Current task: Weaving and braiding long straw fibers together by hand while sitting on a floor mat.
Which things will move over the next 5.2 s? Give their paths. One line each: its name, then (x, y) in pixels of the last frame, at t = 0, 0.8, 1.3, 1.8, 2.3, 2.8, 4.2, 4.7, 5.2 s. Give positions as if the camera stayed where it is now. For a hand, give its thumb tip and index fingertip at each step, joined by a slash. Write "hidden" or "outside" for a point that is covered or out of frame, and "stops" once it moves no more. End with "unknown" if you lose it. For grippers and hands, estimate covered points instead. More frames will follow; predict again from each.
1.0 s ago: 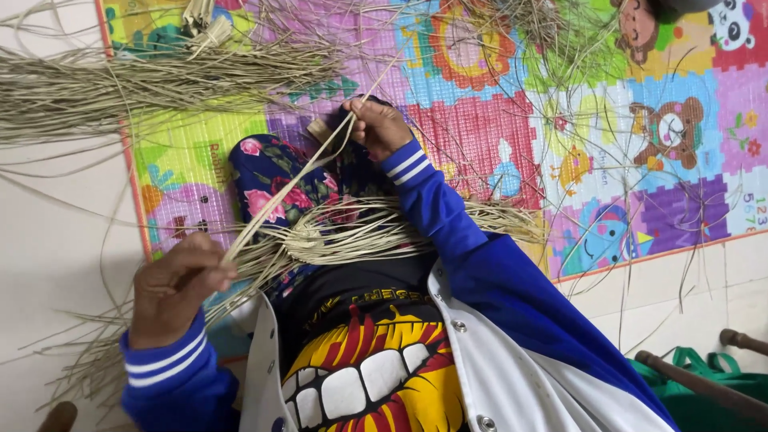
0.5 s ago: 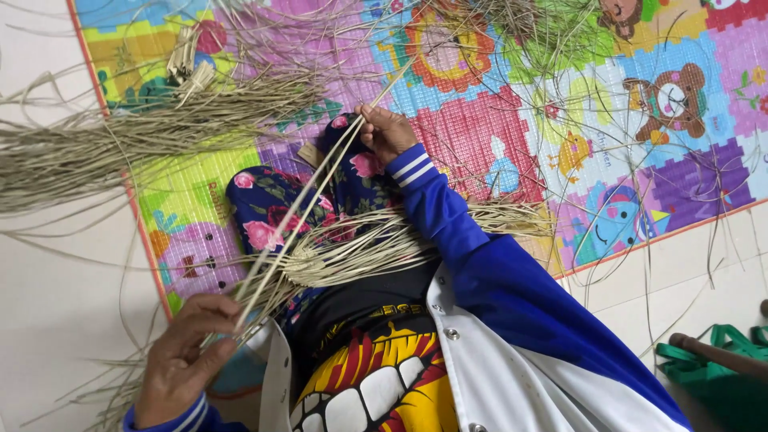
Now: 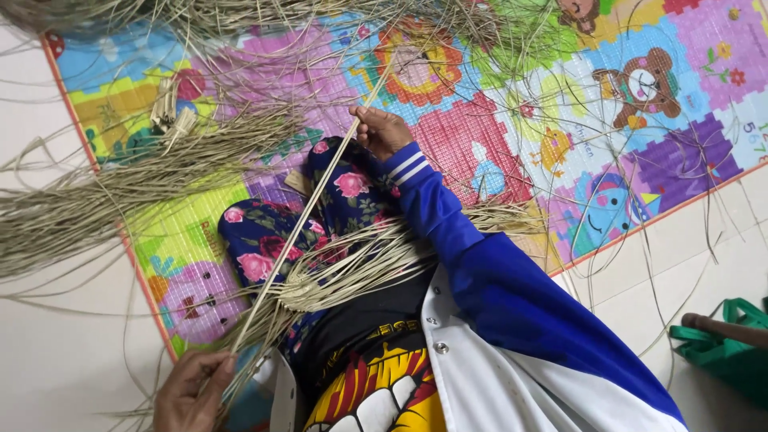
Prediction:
partly woven straw bundle: (302, 288) (302, 288) (302, 288) (302, 288) (302, 288) (286, 306) (333, 290) (308, 286) (287, 288)
long single straw strand: (300, 226) (303, 233) (312, 220) (269, 233) (235, 240) hidden hidden hidden hidden
left hand: (231, 368)/(236, 365) (208, 394)/(214, 393) unknown
right hand: (361, 110)/(354, 109) (383, 92)/(375, 91) (399, 86)/(390, 85) (405, 97)/(400, 98) (247, 234)/(252, 239) (257, 312)/(254, 301) (313, 278)/(318, 270) (277, 285)/(283, 282) (277, 277)/(282, 274)

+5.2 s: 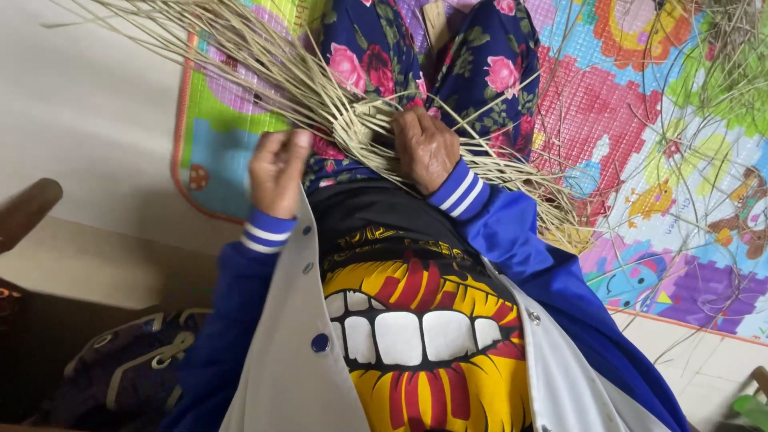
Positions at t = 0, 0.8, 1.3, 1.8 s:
partly woven straw bundle: (353, 127) (346, 113) (342, 123) (346, 138)
long single straw strand: hidden (346, 145) (355, 154) (346, 83)
left hand: (301, 136)/(302, 132) (334, 142)/(332, 126) (329, 145)/(331, 141) (125, 96)/(127, 102)
right hand: (395, 122)/(396, 121) (359, 149)/(362, 143) (374, 154)/(376, 151) (566, 65)/(561, 70)

